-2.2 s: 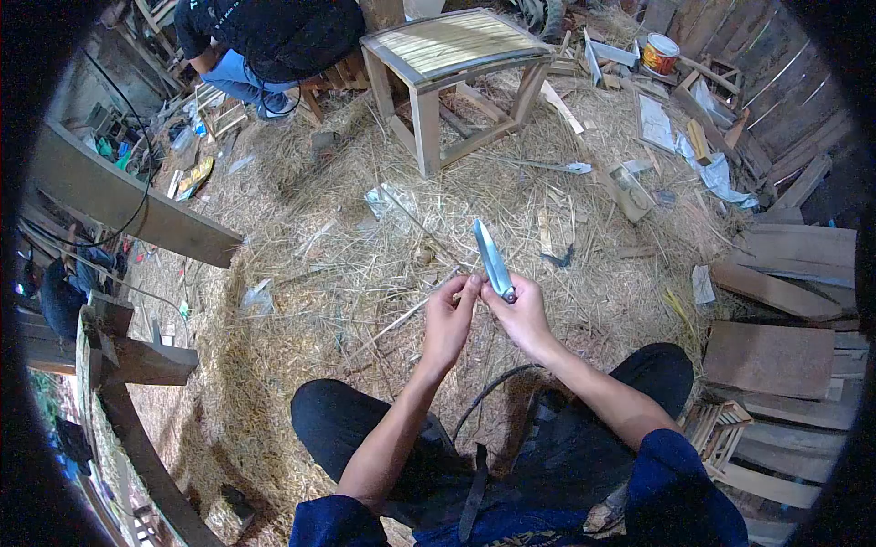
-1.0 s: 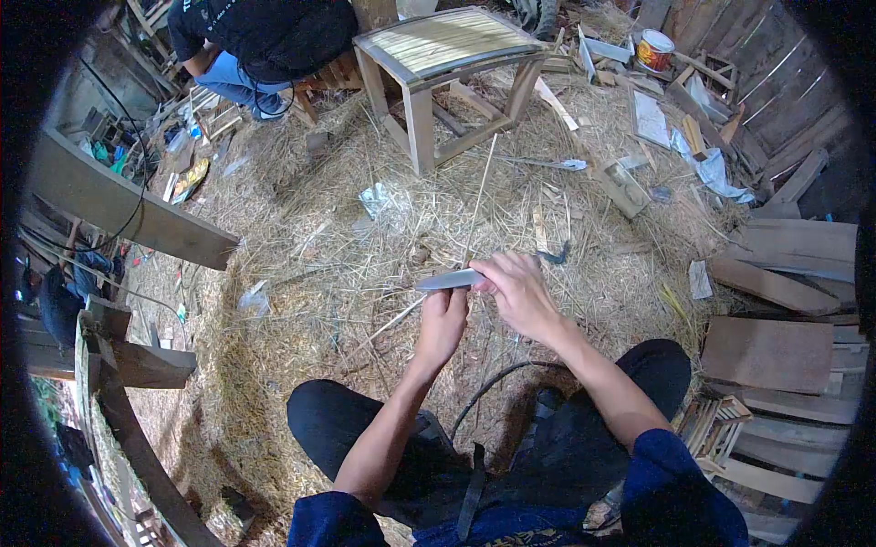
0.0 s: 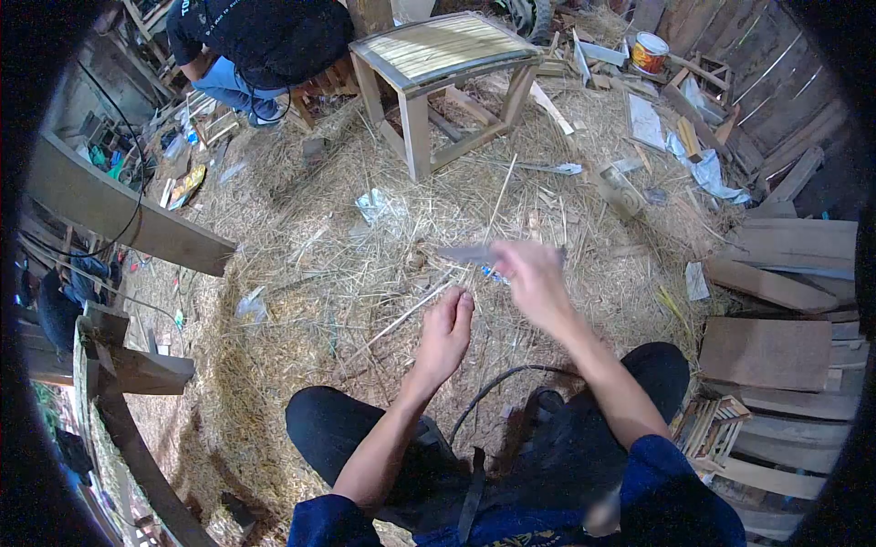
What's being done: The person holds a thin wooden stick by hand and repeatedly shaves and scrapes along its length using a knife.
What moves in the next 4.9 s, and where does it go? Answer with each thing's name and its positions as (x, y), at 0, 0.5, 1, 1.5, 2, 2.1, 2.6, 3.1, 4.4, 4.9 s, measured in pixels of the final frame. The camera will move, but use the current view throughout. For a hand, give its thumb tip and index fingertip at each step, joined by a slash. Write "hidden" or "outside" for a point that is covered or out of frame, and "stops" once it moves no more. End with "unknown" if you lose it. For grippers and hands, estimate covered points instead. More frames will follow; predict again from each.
steel knife: (479, 254) (523, 204) (520, 216) (465, 277) (507, 228) (538, 195) (488, 252) (470, 281) (559, 191) (556, 191)
thin wooden stick: (482, 249) (486, 251) (489, 251) (486, 247) (484, 250) (492, 257) (488, 249) (488, 250) (497, 263) (492, 258)
right hand: (498, 263)/(492, 249) (529, 227)/(524, 218) (528, 234)/(530, 222) (493, 278)/(481, 270) (521, 241)/(516, 232) (552, 216)/(548, 207) (500, 263)/(501, 251) (485, 289)/(490, 272) (562, 203)/(563, 209) (562, 207)/(559, 215)

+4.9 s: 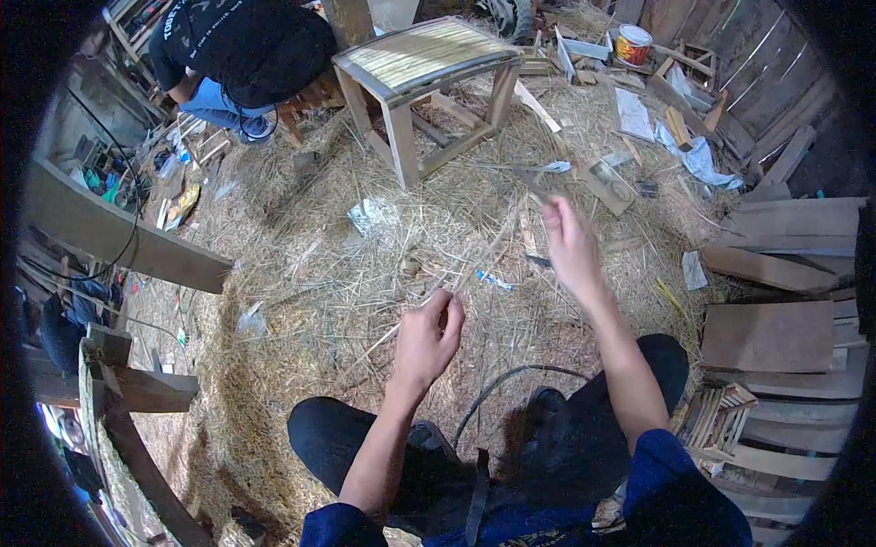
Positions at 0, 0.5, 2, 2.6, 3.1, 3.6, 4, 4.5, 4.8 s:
steel knife: (538, 190) (500, 222) (496, 227) (455, 292) (481, 255) (459, 280) (459, 280) (497, 230) (469, 263)
thin wooden stick: (478, 261) (474, 248) (487, 245) (483, 234) (469, 239) (451, 259) (472, 254) (453, 252) (447, 252)
left hand: (460, 300)/(450, 309) (453, 296)/(456, 292) (460, 307)/(467, 302) (459, 305)/(458, 291) (456, 299)/(464, 299) (450, 293)/(457, 297) (464, 293)/(472, 301) (444, 295)/(457, 299) (443, 295)/(454, 296)
right hand: (544, 206)/(544, 214) (514, 233)/(518, 225) (512, 238)/(517, 233) (467, 298)/(475, 280) (498, 261)/(504, 249) (474, 288)/(482, 273) (483, 275)/(485, 262) (510, 242)/(522, 230) (485, 273)/(494, 261)

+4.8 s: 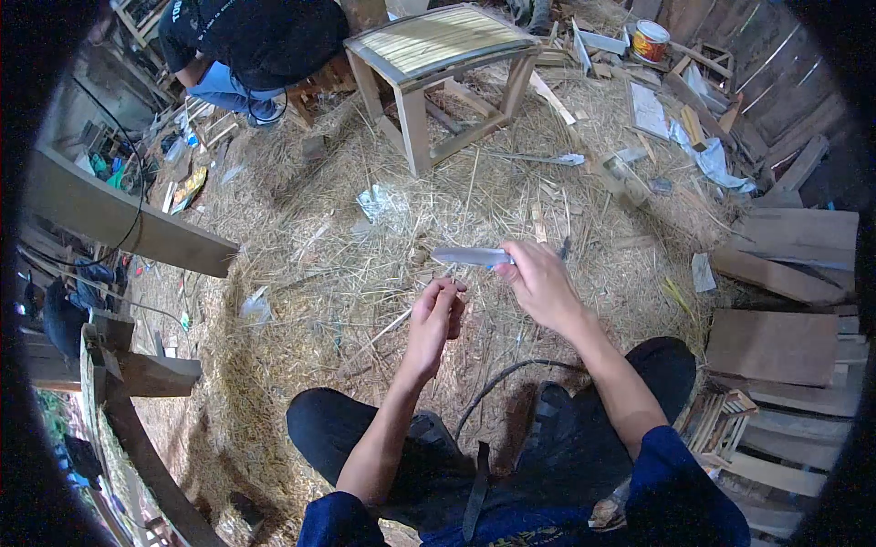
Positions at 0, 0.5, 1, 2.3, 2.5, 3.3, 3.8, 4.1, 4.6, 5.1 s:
steel knife: (482, 256) (462, 289) (567, 186) (477, 280) (476, 279) (516, 224) (552, 193) (576, 187) (464, 276) (456, 299)
thin wooden stick: (458, 243) (483, 248) (508, 263) (485, 239) (486, 236) (485, 242) (493, 254) (451, 252) (468, 248) (475, 249)
left hand: (453, 287)/(464, 288) (466, 297)/(469, 298) (482, 315)/(490, 324) (470, 296)/(473, 272) (468, 293)/(471, 274) (470, 291)/(475, 272) (471, 312)/(478, 293) (437, 313)/(440, 291) (454, 297)/(456, 275) (457, 307)/(460, 280)
right hand: (498, 266)/(506, 255) (476, 297)/(486, 279) (571, 206)/(575, 209) (491, 286)/(501, 266) (491, 284)/(500, 263) (532, 230)/(543, 219) (570, 205)/(581, 203) (586, 204)/(588, 213) (474, 286)/(487, 270) (469, 305)/(480, 286)

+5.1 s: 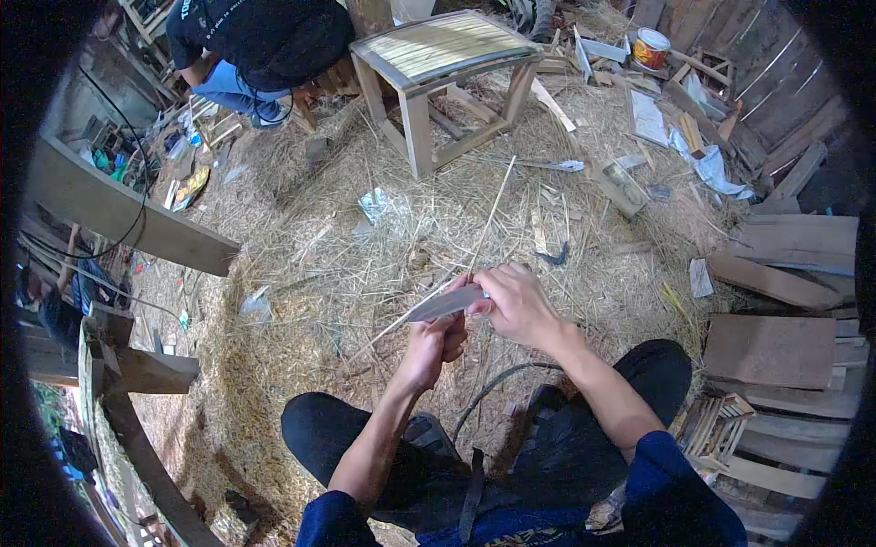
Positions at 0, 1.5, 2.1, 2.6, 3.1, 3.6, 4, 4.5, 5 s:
steel knife: (457, 298) (478, 260) (464, 278) (452, 278) (454, 281) (463, 281) (495, 242) (577, 178) (457, 281)
thin wooden stick: (476, 250) (434, 266) (414, 254) (458, 258) (461, 259) (465, 262) (471, 266) (447, 272) (447, 263)
left hand: (458, 307)/(460, 280) (413, 298)/(413, 274) (438, 290)/(448, 295) (455, 298)/(456, 280) (451, 294)/(460, 286) (455, 297)/(455, 315) (455, 307)/(469, 294) (431, 305)/(440, 286) (441, 297)/(444, 277)
right hand: (469, 304)/(480, 286) (497, 272)/(497, 263) (454, 304)/(450, 305) (467, 290)/(473, 271) (469, 296)/(474, 270) (477, 294)/(478, 267) (506, 258)/(509, 238) (583, 196)/(590, 187) (469, 294)/(483, 281)

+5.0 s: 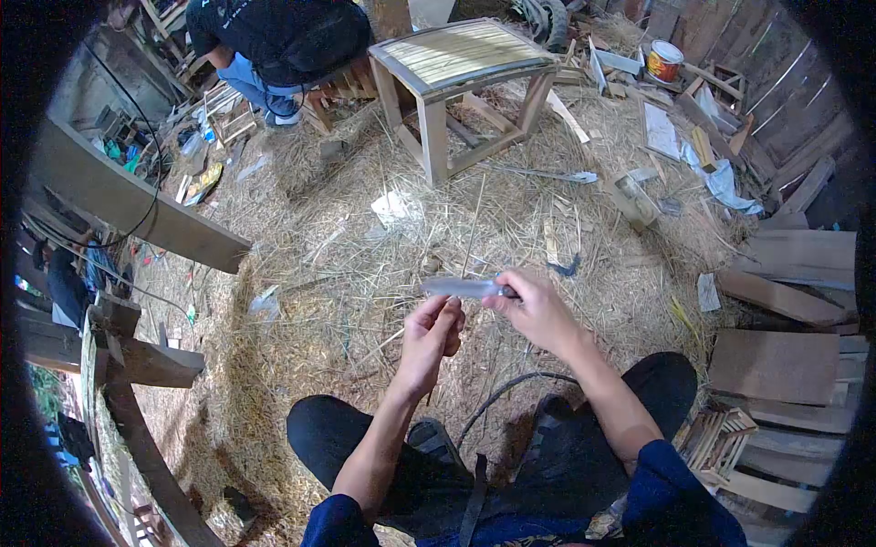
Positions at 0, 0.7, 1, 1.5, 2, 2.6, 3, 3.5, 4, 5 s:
steel knife: (472, 289) (503, 264) (502, 260) (503, 253) (533, 231) (457, 312) (483, 281) (466, 288) (489, 269) (488, 273)
left hand: (456, 304)/(459, 284) (465, 312)/(470, 290) (464, 309)/(470, 289) (451, 307)/(459, 291) (443, 306)/(451, 286) (458, 314)/(461, 289) (460, 310)/(469, 292) (462, 322)/(473, 305) (455, 310)/(465, 289) (464, 312)/(471, 304)
right hand: (484, 302)/(498, 290) (505, 287)/(520, 270) (512, 274)/(528, 257) (517, 269)/(526, 259) (558, 244)/(560, 239) (482, 317)/(483, 300) (511, 278)/(513, 266) (503, 290)/(498, 285) (509, 282)/(514, 271) (509, 284)/(515, 270)

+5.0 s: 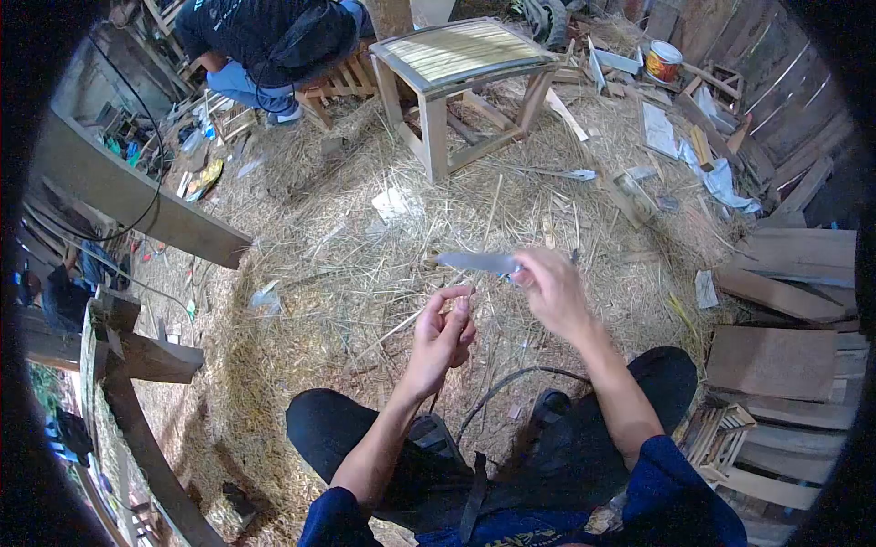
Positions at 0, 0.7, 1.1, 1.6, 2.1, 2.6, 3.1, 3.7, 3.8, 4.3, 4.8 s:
steel knife: (489, 263) (456, 304) (459, 305) (571, 209) (454, 301) (457, 303) (486, 262) (489, 228) (492, 233) (530, 226) (539, 227)
thin wooden stick: (478, 269) (476, 266) (481, 265) (459, 276) (468, 267) (475, 265) (466, 268) (444, 266) (451, 267) (501, 275) (502, 280)
left hand: (465, 301)/(471, 293) (462, 302)/(466, 290) (465, 304)/(468, 293) (458, 300)/(463, 292) (460, 302)/(462, 295) (464, 312)/(470, 299) (465, 304)/(470, 310) (441, 289)/(452, 287) (446, 291)/(457, 291) (489, 304)/(498, 306) (495, 300)/(502, 301)
right hand: (509, 273)/(515, 261) (476, 313)/(485, 298) (482, 311)/(486, 291) (568, 225)/(565, 228) (472, 309)/(482, 294) (479, 308)/(485, 293) (510, 266)/(517, 261) (506, 248)/(510, 252) (501, 259)/(504, 259) (507, 265)/(508, 263) (510, 270)/(511, 269)

